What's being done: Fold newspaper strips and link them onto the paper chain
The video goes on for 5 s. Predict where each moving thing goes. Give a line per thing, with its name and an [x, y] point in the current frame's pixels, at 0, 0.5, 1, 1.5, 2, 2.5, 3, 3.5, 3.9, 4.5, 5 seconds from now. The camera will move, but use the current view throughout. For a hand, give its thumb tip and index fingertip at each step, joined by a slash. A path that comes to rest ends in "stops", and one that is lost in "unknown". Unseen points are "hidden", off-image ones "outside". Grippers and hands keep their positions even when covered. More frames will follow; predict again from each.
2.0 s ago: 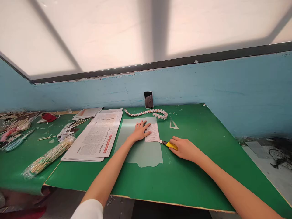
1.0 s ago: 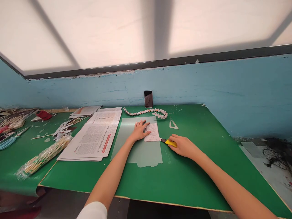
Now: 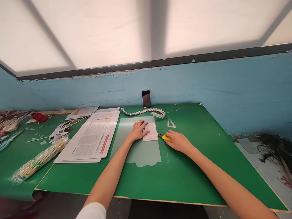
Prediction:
yellow utility knife: [166, 138] [167, 140] [167, 139] [166, 136] [166, 134] [166, 133] [166, 131] [185, 125] [188, 127] stops
right hand: [166, 139]/[168, 139] [168, 142]/[169, 143] [167, 141]/[169, 141] [166, 137]/[168, 138] [166, 135]/[168, 136] [165, 134]/[167, 134] [165, 133]/[167, 134] [187, 125]/[188, 125] [163, 131]/[162, 129] [155, 134]/[154, 136] [157, 136]/[159, 138]

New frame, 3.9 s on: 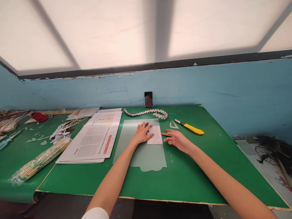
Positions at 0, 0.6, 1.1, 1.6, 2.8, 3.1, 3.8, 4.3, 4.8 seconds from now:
small stack of newspaper pieces: [155, 135] [155, 134] [157, 135] [168, 124] [160, 136] [159, 143] [160, 137] stops
newspaper strip: hidden hidden hidden hidden hidden [165, 132] [162, 129] [162, 128] [165, 122]
left hand: [154, 134]/[152, 126] [154, 134]/[152, 126] [153, 131]/[152, 125] [152, 131]/[152, 125] [156, 132]/[156, 130] [156, 133]/[158, 131] [156, 124]/[154, 122] [158, 125]/[155, 123] [154, 123]/[155, 123]
right hand: [167, 132]/[165, 130] [158, 135]/[157, 136] [160, 137]/[162, 138] [173, 128]/[173, 130] [166, 134]/[169, 140] [170, 130]/[168, 131] [165, 125]/[164, 126] [168, 123]/[164, 122] [173, 118]/[171, 119]

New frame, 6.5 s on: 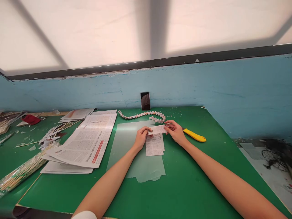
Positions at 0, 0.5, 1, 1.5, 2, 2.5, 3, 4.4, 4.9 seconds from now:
left hand: [149, 130]/[151, 131] [151, 128]/[152, 132] [153, 129]/[154, 131] [152, 129]/[153, 131] [156, 135]/[158, 135] [149, 127]/[151, 129] [153, 131]/[152, 128] [151, 132]/[157, 131] [157, 134]/[159, 134]
right hand: [164, 127]/[164, 124] [164, 129]/[163, 124] [164, 129]/[163, 124] [164, 127]/[164, 123] [162, 131]/[161, 134] [171, 124]/[169, 126] [164, 127]/[164, 132] [164, 127]/[164, 125] [162, 130]/[161, 130]

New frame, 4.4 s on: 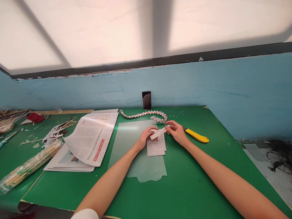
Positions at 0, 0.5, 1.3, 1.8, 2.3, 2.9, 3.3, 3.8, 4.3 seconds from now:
left hand: [153, 132]/[158, 131] [158, 133]/[160, 133] [157, 132]/[158, 137] [159, 135]/[159, 141] [156, 131]/[157, 138] [155, 130]/[157, 127] [155, 131]/[158, 128] stops
right hand: [166, 127]/[165, 125] [163, 129]/[163, 130] [165, 128]/[164, 124] [162, 132]/[160, 133] [169, 124]/[167, 124] [166, 127]/[164, 125] [168, 125]/[167, 126] [167, 127]/[164, 125] [167, 126]/[167, 127]

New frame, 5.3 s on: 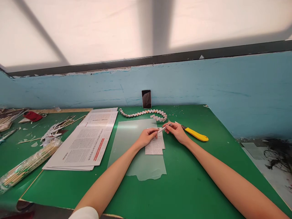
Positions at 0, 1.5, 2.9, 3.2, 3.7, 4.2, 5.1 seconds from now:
left hand: [158, 132]/[160, 131] [159, 132]/[161, 136] [156, 130]/[159, 130] [159, 132]/[159, 132] [159, 132]/[158, 130] [158, 132]/[158, 131] [160, 134]/[161, 138]
right hand: [166, 126]/[163, 127] [164, 128]/[162, 131] [162, 133]/[163, 120] [163, 128]/[164, 130] [164, 127]/[166, 131] [164, 128]/[167, 133] [161, 133]/[165, 137]

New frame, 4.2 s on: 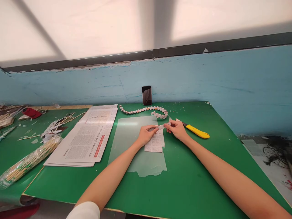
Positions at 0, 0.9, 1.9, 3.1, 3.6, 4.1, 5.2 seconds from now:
left hand: [159, 129]/[158, 128] [161, 131]/[161, 135] [160, 130]/[160, 136] [156, 126]/[159, 124] [156, 128]/[159, 124] [158, 130]/[161, 128] [158, 127]/[158, 131]
right hand: [164, 125]/[168, 130] [161, 130]/[166, 134] [168, 120]/[170, 127] [167, 122]/[164, 121] [169, 121]/[167, 121] [170, 118]/[169, 123] [168, 120]/[167, 118]

